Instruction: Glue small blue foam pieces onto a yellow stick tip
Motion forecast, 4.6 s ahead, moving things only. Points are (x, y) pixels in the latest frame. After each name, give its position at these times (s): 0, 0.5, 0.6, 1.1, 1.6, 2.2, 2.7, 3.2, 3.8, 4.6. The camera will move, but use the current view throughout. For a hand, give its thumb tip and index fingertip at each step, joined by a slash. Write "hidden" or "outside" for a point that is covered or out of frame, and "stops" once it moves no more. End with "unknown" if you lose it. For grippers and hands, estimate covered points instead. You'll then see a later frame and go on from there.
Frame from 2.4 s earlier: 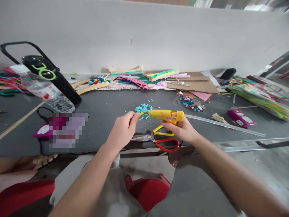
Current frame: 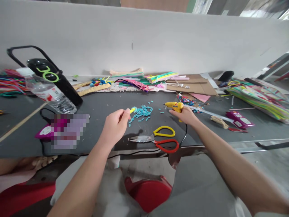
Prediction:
right hand: (170, 111)/(174, 114) (173, 118)/(185, 120) (175, 119)/(189, 122) (155, 124)/(153, 123) (142, 121)/(140, 120) (132, 122)/(132, 121) (136, 119)/(135, 121) (132, 121)/(131, 122) (137, 115)/(136, 116) (154, 119)/(153, 120)

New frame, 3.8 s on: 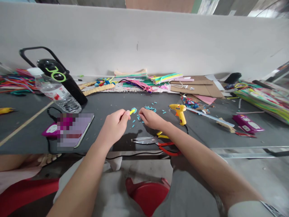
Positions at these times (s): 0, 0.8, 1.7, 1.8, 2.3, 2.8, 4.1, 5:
yellow stick with blue tip: (132, 112) (135, 111) (147, 120) (147, 119) (148, 120) (147, 119) (151, 118) (151, 118)
small blue foam piece: hidden hidden (157, 121) (157, 122) (157, 121) (157, 123) (158, 115) (159, 116)
left hand: (130, 112)/(129, 121) (137, 112)/(135, 120) (157, 122)/(154, 126) (157, 123)/(154, 127) (157, 123)/(151, 129) (156, 124)/(152, 130) (153, 118)/(152, 125) (153, 119)/(152, 126)
right hand: (141, 116)/(139, 117) (159, 121)/(157, 121) (158, 123)/(159, 124) (157, 124)/(159, 125) (157, 122)/(158, 126) (159, 123)/(159, 128) (159, 116)/(160, 118) (161, 117)/(162, 119)

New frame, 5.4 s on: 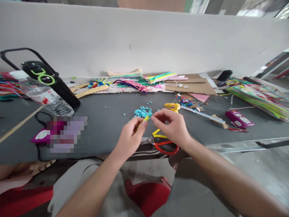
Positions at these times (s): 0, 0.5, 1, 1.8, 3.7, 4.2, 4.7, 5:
yellow hot glue gun: (173, 107) (173, 107) (173, 107) (173, 107) hidden (164, 116) (165, 115) (168, 110)
yellow stick with blue tip: (145, 120) (145, 120) (144, 120) (137, 114) (137, 117) (138, 117) (137, 116) (130, 111)
left hand: (147, 122)/(146, 128) (148, 123)/(147, 129) (147, 121)/(146, 127) (136, 116)/(136, 127) (137, 119)/(132, 130) (136, 118)/(133, 129) (136, 118)/(132, 129) (129, 112)/(127, 123)
right hand: (153, 119)/(153, 119) (153, 118)/(152, 120) (158, 115)/(158, 115) (169, 132)/(182, 133) unknown

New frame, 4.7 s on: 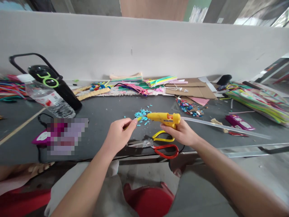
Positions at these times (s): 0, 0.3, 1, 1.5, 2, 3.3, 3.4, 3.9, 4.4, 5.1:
yellow hot glue gun: (165, 119) (168, 113) (171, 112) stops
yellow stick with blue tip: (138, 119) (131, 114) (131, 115) (135, 116) (135, 115) (130, 115) stops
left hand: (137, 121)/(133, 132) (130, 115)/(128, 126) (131, 117)/(128, 127) (134, 118)/(132, 128) (133, 117)/(132, 127) (128, 118)/(128, 128) stops
right hand: (163, 128)/(160, 126) (165, 119)/(167, 122) unknown

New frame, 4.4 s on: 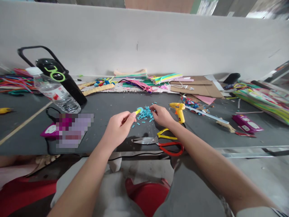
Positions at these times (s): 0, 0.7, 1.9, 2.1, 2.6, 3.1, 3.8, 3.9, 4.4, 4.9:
yellow stick with blue tip: (137, 112) (138, 112) (140, 111) (140, 118) (145, 120) (147, 119) (150, 114) (151, 114) (152, 117) (152, 117)
small blue foam piece: hidden hidden hidden hidden (153, 119) (154, 118) (160, 114) (159, 114) (157, 113) (157, 114)
left hand: (136, 114)/(134, 124) (137, 114)/(135, 124) (143, 114)/(141, 120) (147, 116)/(144, 119) (152, 120)/(150, 123) (155, 120)/(152, 125) (150, 114)/(151, 121) (151, 114)/(151, 122) (153, 117)/(152, 125) (153, 118)/(152, 126)
right hand: (153, 112)/(150, 110) (152, 114)/(152, 115) (155, 113)/(156, 116) (153, 116)/(154, 118) (154, 121)/(154, 122) (156, 119)/(156, 123) (162, 113)/(163, 116) (161, 113)/(162, 116) (158, 113)/(159, 117) (158, 113)/(159, 118)

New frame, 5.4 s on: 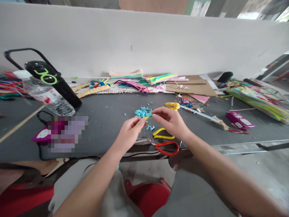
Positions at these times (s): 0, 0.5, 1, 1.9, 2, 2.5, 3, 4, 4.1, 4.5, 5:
yellow stick with blue tip: (146, 119) (147, 123) (147, 125) (146, 125) (146, 125) (146, 125) (144, 125) (146, 124) (146, 125) (141, 122) (138, 118)
small blue foam piece: (151, 114) (151, 120) (151, 122) (151, 124) (151, 124) (151, 123) (150, 123) hidden hidden hidden hidden
left hand: (147, 118)/(146, 127) (147, 121)/(146, 131) (147, 123)/(145, 133) (146, 124)/(142, 134) (145, 123)/(142, 134) (145, 123)/(142, 134) (145, 123)/(141, 133) (147, 125)/(142, 133) (147, 125)/(142, 133) (140, 120)/(140, 130) (137, 120)/(135, 128)
right hand: (154, 116)/(152, 115) (154, 122)/(151, 121) (155, 124)/(151, 122) (152, 129)/(150, 124) (152, 132)/(150, 123) (159, 116)/(159, 123) (157, 118)/(163, 125) (153, 125)/(150, 127) (153, 125)/(151, 127) (161, 123)/(176, 130) unknown

